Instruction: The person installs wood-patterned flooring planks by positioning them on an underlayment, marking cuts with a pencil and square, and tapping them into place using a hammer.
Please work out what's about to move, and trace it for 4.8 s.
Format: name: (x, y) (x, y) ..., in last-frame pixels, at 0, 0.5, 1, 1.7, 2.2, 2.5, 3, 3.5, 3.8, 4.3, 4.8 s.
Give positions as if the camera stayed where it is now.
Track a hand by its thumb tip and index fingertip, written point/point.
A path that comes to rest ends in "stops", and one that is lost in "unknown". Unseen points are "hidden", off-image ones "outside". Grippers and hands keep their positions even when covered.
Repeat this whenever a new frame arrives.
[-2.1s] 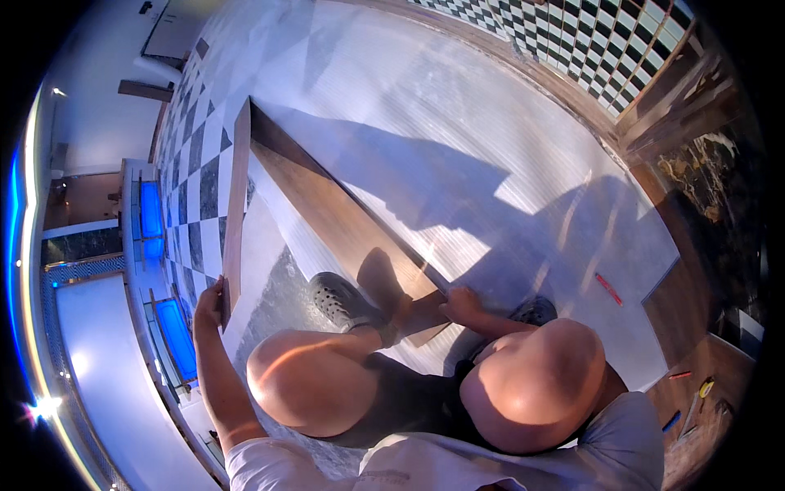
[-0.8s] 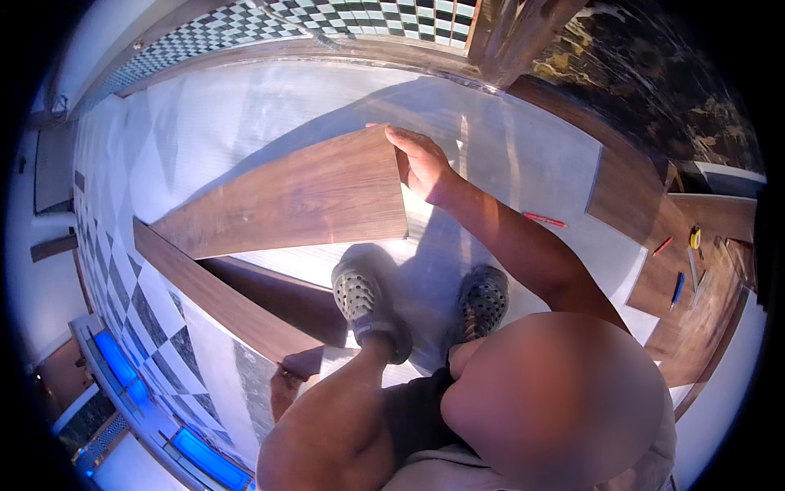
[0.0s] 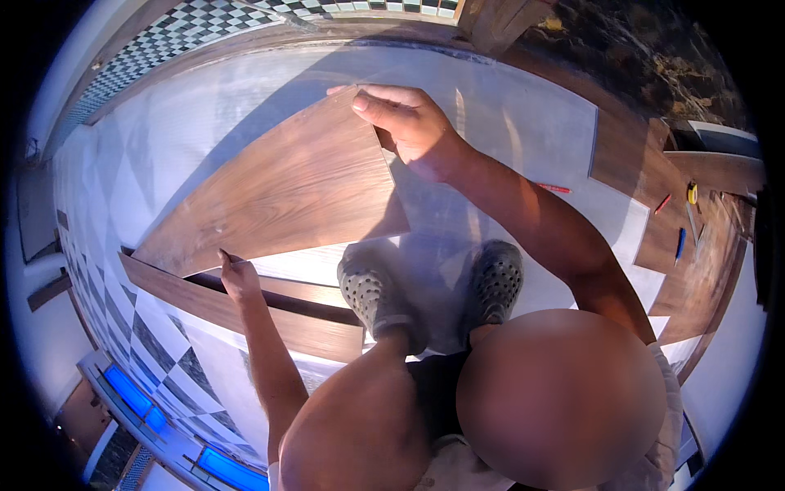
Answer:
wood-patterned flooring plank: (282, 190) (279, 171) (285, 143) (372, 158) (394, 164) (409, 141) (440, 101) (419, 99) (447, 93) (448, 90) (453, 89)
left hand: (217, 254)/(223, 241) (207, 255)/(209, 239) (214, 243)/(216, 222) (231, 217)/(240, 200) (258, 209)/(269, 194) (288, 174)/(301, 161) (322, 135)/(327, 129) (327, 124)/(333, 118) (321, 119)/(329, 111) stops
right hand: (361, 105)/(343, 102) (405, 195)/(389, 153) (465, 158)/(444, 117) (560, 205)/(554, 182) (576, 185)/(579, 178) (580, 192)/(592, 189) (569, 183)/(592, 164) unknown

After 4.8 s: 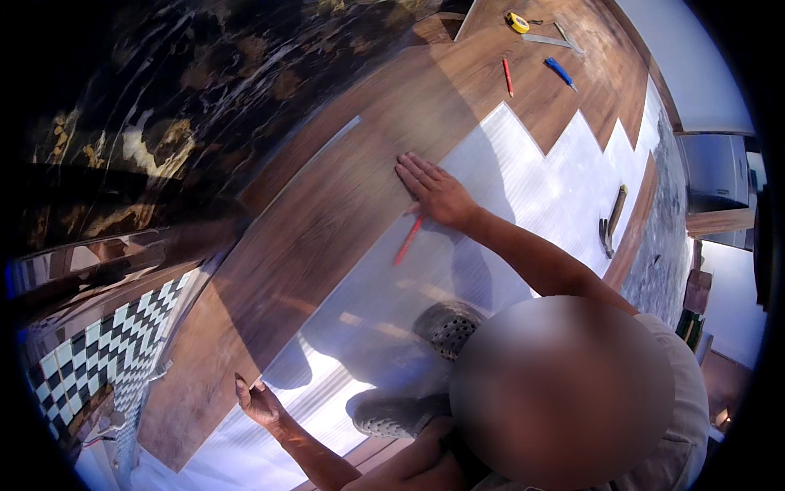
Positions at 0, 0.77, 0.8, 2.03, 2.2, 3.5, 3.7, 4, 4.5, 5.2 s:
wood-patterned flooring plank: (261, 285) (262, 277) (261, 279) (261, 284) (263, 279) (253, 287) (256, 298) (266, 271) stops
claw hammer: (612, 221) (612, 221) (612, 221) (612, 221) (612, 221) (612, 221) (612, 221) (612, 221) (598, 212) (603, 200)
left hand: (239, 386)/(235, 373) (243, 372)/(240, 359) (244, 372)/(241, 359) (245, 366)/(243, 353) (244, 364)/(240, 347) (242, 364)/(241, 353) (242, 359)/(245, 350) (246, 349)/(247, 341) (247, 346)/(251, 340) (247, 339)/(250, 337)
right hand: (412, 211)/(403, 166) (411, 209)/(405, 163) (410, 209)/(404, 164) (430, 196)/(422, 167) (458, 202)/(452, 184) (459, 212)/(447, 195) (568, 200)/(568, 188) (602, 228)/(604, 214) (592, 236)/(591, 236) (567, 227)/(564, 226)

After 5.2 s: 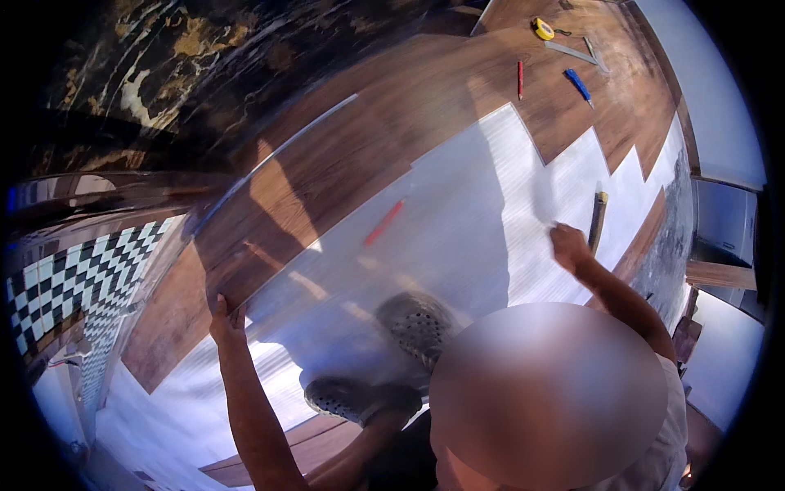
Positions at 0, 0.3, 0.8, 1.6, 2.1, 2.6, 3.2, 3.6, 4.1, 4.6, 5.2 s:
red pencil: (383, 222) (383, 228) (485, 88) (506, 72) stops
claw hammer: (595, 231) (595, 231) (595, 231) (595, 231) (595, 231) (595, 231) (595, 231) (595, 231) (595, 231) (593, 238) (555, 255)
right hand: (555, 244)/(552, 243) (406, 237)/(393, 227) (492, 108)/(493, 96) (471, 153)/(470, 135) (420, 100)/(435, 75) (394, 81)/(407, 51) (403, 69)/(422, 41) (412, 120)/(419, 93) (561, 211)/(560, 201) (592, 259)/(588, 251) (570, 262)/(563, 246)

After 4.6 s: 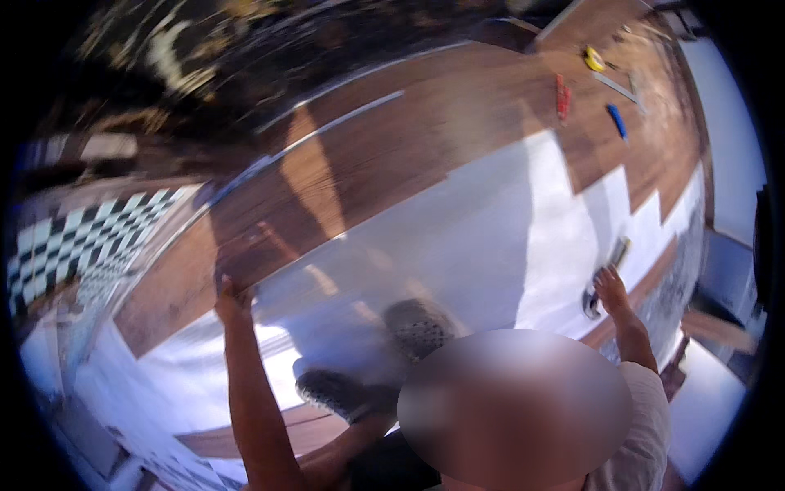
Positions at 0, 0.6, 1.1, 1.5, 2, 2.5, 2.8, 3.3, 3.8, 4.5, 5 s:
wood-patterned flooring plank: (267, 223) (271, 217) (272, 215) stops
claw hammer: (607, 273) (571, 289) (504, 235) (494, 215) (491, 214) (487, 211) (485, 211) (482, 213) (475, 211) (467, 216) (462, 217)
right hand: (602, 292)/(600, 283) (584, 294)/(580, 278) (507, 236)/(510, 226) (486, 231)/(494, 213) (483, 231)/(490, 214) (480, 231)/(485, 213) (478, 232)/(483, 214) (476, 233)/(479, 212) (473, 233)/(477, 213) stops

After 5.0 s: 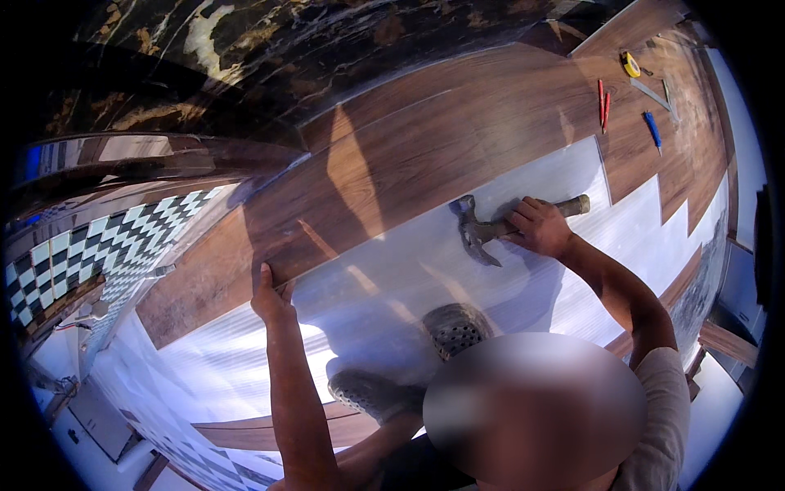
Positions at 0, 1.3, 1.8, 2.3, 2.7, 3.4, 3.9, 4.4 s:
claw hammer: (508, 226) (536, 204) (536, 204) (536, 204) (514, 222) (512, 226) (503, 228) (488, 232)
left hand: (265, 265)/(269, 266) (267, 266)/(271, 269) (272, 277)/(272, 287) (284, 264)/(281, 235) stops
right hand: (508, 241)/(512, 222) (382, 220)/(359, 163) (382, 215)/(358, 181) (381, 216)/(360, 182) (511, 236)/(506, 217) (506, 238)/(507, 224) (502, 242)/(499, 225) (491, 249)/(485, 230)

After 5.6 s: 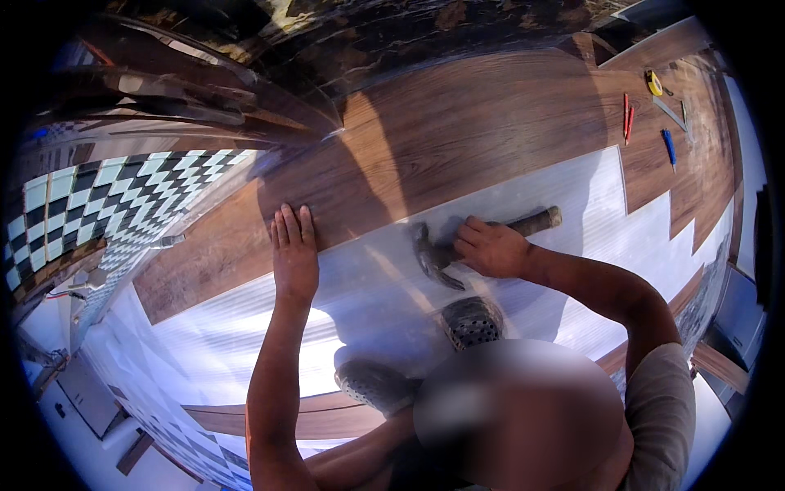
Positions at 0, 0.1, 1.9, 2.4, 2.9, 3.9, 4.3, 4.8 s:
claw hammer: (476, 244) (475, 241) (566, 281) (585, 282) (580, 288) stops
metal try square: (672, 115) (672, 115) (672, 115) (672, 115) (672, 115) (671, 130) (676, 147) outside
left hand: (304, 238)/(302, 209) (304, 239)/(302, 209) (296, 239)/(293, 207) (299, 222)/(291, 192) (293, 242)/(289, 204) (299, 249)/(294, 220) (304, 246)/(301, 216) (308, 244)/(306, 212)
right hand: (469, 256)/(467, 241) (470, 256)/(467, 240) (548, 280)/(557, 268) (580, 269)/(585, 270) (646, 195)/(644, 200) (657, 135)/(657, 128) (670, 143)/(664, 137) (415, 71)/(415, 61)

